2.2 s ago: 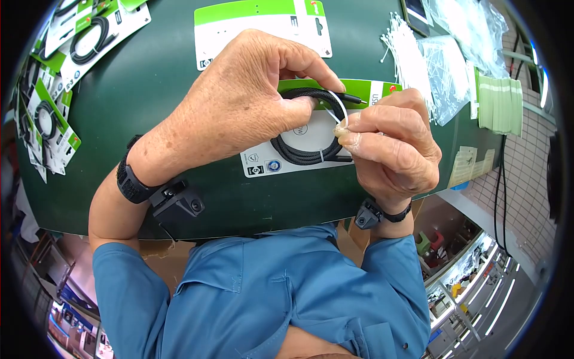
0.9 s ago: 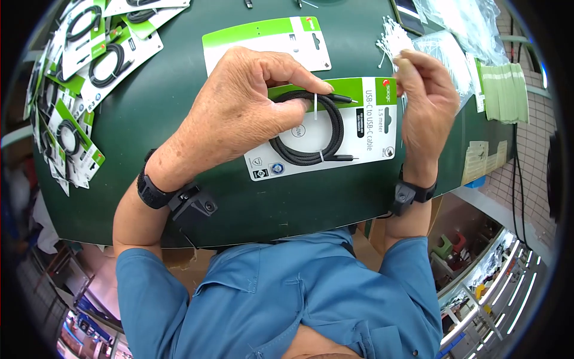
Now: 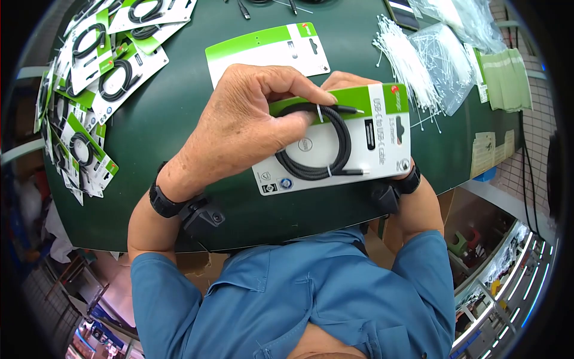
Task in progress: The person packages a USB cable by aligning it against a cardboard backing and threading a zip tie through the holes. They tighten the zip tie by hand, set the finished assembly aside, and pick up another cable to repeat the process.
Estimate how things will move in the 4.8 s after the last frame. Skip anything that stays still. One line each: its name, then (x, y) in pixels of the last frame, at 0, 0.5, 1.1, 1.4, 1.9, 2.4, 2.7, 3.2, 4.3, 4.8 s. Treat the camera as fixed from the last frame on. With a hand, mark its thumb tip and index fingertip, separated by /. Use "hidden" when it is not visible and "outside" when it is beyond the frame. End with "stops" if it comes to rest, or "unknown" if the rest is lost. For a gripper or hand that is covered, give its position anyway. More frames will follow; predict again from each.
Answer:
green and white card with coiled black cable: (332, 139) (338, 145) (343, 149) (346, 145) (341, 117) (315, 86) (321, 99) (322, 99) (314, 102) (325, 82)
white zip tie: (319, 113) (326, 102) (324, 104) (327, 95) hidden hidden hidden hidden hidden hidden
left hand: (292, 119)/(324, 102) (301, 138)/(341, 117) (312, 149)/(338, 131) (307, 136)/(332, 124) (313, 114)/(331, 80) (302, 73)/(283, 28) (311, 87)/(308, 63) (316, 87)/(312, 62) (309, 88)/(306, 65) (316, 84)/(310, 51)
right hand: (346, 104)/(323, 87) (331, 93)/(331, 94) (334, 95)/(329, 97) (351, 74)/(346, 67) (330, 133)/(320, 83) (337, 89)/(337, 67) (334, 91)/(334, 63) (341, 77)/(356, 47) (332, 86)/(321, 61) (313, 128)/(310, 115)

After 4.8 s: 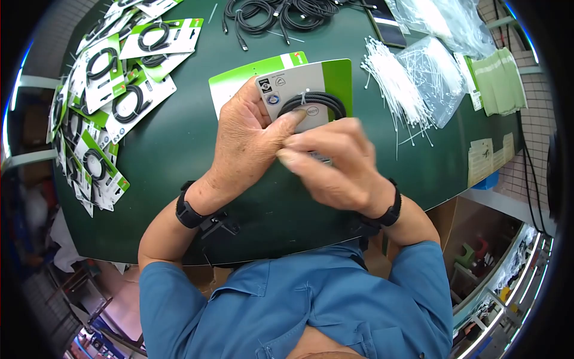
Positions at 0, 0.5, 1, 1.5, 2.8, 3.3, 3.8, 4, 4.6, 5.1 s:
green and white card with coiled black cable: (309, 109) (310, 109) (302, 121) (310, 125) (297, 97) (293, 97) (290, 97) (285, 95) (284, 97) (296, 116)
white zip tie: hidden (341, 125) (339, 88) (336, 56) (317, 41) (316, 45) (314, 50) (312, 49) (320, 56) (332, 86)
white zip tie: hidden hidden hidden hidden (383, 68) (359, 80) (367, 125) (352, 140) (348, 143) (332, 154)
left hand: (301, 112)/(296, 82) (299, 117)/(294, 80) (303, 142)/(302, 107) (309, 143)/(302, 114) (297, 123)/(297, 102) unknown
right hand: (300, 150)/(293, 141) (385, 73)/(389, 66) (382, 77)/(386, 70) (380, 80)/(384, 75) (380, 71)/(382, 68) (361, 83)/(362, 81) (373, 140)/(385, 129) (363, 159)/(376, 142) (339, 152)/(346, 139) (329, 153)/(328, 146)

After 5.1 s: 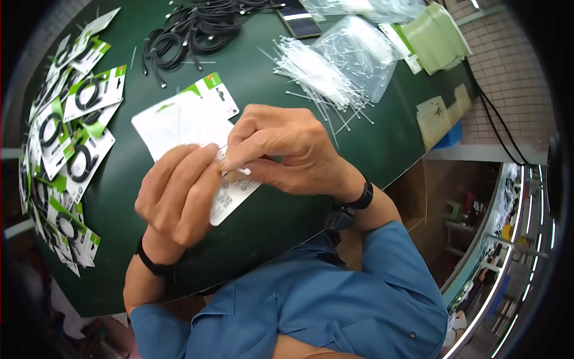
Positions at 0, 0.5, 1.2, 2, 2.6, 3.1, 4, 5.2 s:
green and white card with coiled black cable: (197, 144) (249, 212) (211, 164) (213, 157) (214, 156) (214, 157) (220, 164) (223, 167)
white zip tie: (220, 105) (236, 138) hidden hidden hidden hidden hidden hidden
white zip tie: (237, 169) (261, 178) (213, 171) (240, 166) (245, 181) (242, 185) (232, 153) (227, 156)
left hand: (219, 172)/(212, 161) (250, 204)/(248, 197) (173, 123)/(187, 109) (204, 147)/(200, 120) (198, 142)/(197, 119) (198, 141)/(197, 119) (208, 146)/(208, 124) (212, 149)/(213, 129)
right hand: (237, 168)/(226, 164) (260, 202)/(250, 194) (230, 154)/(213, 155) (229, 148)/(221, 148) (224, 170)/(231, 170) (222, 180)/(232, 177) (225, 163)/(234, 155) (241, 168)/(221, 165)

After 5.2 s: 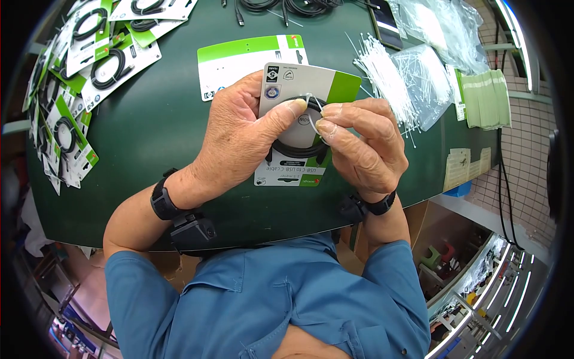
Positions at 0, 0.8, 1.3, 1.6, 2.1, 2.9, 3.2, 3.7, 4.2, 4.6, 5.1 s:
green and white card with coiled black cable: (301, 127) (300, 129) (299, 132) (298, 132) (318, 147) (313, 151) (298, 153) (284, 120) (308, 110) (308, 110) (324, 105)
white zip tie: hidden (321, 142) (322, 143) (322, 143) (337, 168) (330, 174) (315, 174) hidden hidden hidden hidden
white zip tie: (317, 118) (315, 116) (315, 115) (316, 115) (320, 138) (309, 133) (338, 95) (327, 82) (316, 70) (316, 73) (331, 66)
left hand: (301, 105)/(305, 86) (304, 112)/(307, 90) (303, 111)/(306, 89) (301, 112)/(305, 88) (316, 132)/(317, 98) (319, 138)/(313, 102) (310, 133)/(302, 105) (286, 82)/(280, 62) (318, 127)/(307, 79) (313, 130)/(307, 97) (308, 128)/(328, 105)
right hand: (317, 138)/(316, 125) (316, 110)/(321, 102) (318, 111)/(321, 102) (329, 108)/(330, 91) (335, 109)/(317, 108) (319, 96)/(329, 99) (362, 78)/(360, 84) (304, 100)/(295, 91) (330, 79)/(316, 72) (333, 81)/(320, 77) (349, 79)/(332, 74)

